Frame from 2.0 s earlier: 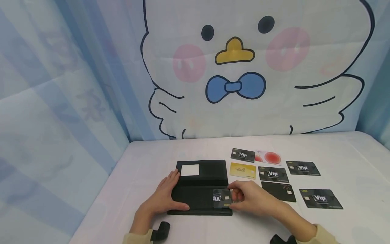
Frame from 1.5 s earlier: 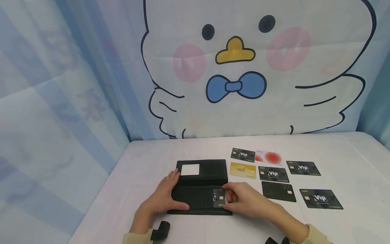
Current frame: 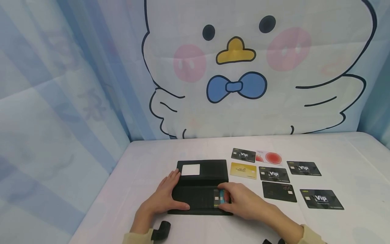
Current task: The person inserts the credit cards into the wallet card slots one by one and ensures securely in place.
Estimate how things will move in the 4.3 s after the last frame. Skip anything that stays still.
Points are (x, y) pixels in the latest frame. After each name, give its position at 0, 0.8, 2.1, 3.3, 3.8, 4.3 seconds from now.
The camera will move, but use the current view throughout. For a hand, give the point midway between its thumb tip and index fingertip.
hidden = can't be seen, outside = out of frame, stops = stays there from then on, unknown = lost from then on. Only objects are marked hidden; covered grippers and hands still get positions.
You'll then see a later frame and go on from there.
right hand: (218, 196) (227, 192) (269, 187) (286, 190) (285, 190) (283, 188)

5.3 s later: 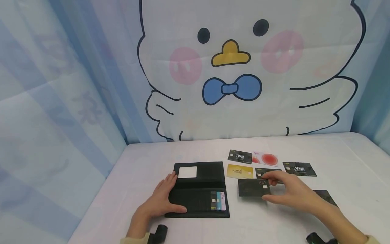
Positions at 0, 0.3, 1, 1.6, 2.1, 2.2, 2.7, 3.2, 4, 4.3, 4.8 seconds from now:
plain black chip card: (254, 188) (243, 189) (226, 195) (221, 198) (220, 198) (220, 198) (220, 199) (220, 199) (214, 200) (212, 200) (210, 200)
right hand: (261, 188) (250, 188) (234, 193) (228, 196) (227, 196) (226, 196) (226, 198) (230, 199) (218, 201) (215, 201) (211, 201)

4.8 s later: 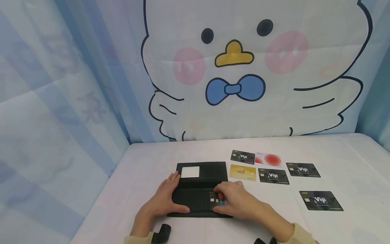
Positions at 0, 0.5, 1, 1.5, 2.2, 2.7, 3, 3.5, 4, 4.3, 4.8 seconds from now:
right hand: (214, 201) (213, 201) (213, 201) (220, 196) (243, 193) (258, 191) (270, 190) (292, 188) (312, 192) (319, 197) (320, 195)

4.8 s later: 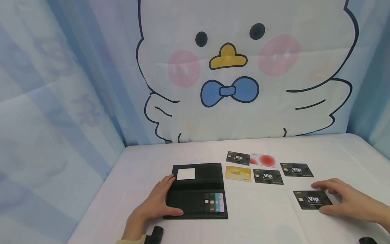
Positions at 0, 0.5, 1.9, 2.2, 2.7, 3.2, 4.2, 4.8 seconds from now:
black VIP card: (313, 200) (314, 200) (315, 199) (313, 197) (305, 189) (290, 189) (255, 191) (239, 192)
right hand: (313, 195) (317, 195) (319, 197) (318, 195) (312, 191) (297, 190) (261, 191) (246, 192)

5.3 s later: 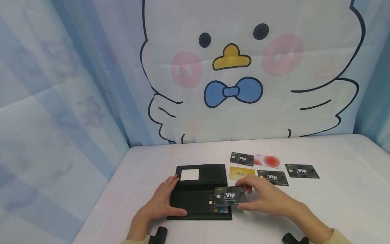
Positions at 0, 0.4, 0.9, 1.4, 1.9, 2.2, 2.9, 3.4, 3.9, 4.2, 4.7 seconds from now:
black VIP card: (230, 196) (221, 198) (220, 200) (218, 201) (217, 200) (217, 202) (217, 202) (217, 202) (214, 203) (213, 202) (210, 202)
right hand: (236, 196) (228, 198) (225, 199) (224, 198) (222, 197) (222, 201) (230, 202) (229, 202) (224, 202) (221, 202) (215, 202)

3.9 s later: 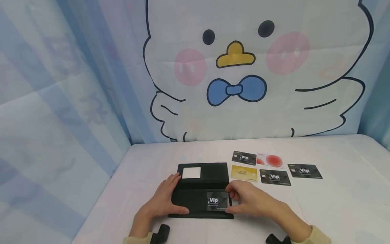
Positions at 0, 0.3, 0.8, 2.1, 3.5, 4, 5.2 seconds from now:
right hand: (226, 201) (222, 201) (216, 201) (210, 202) (237, 186) (256, 181) (297, 169)

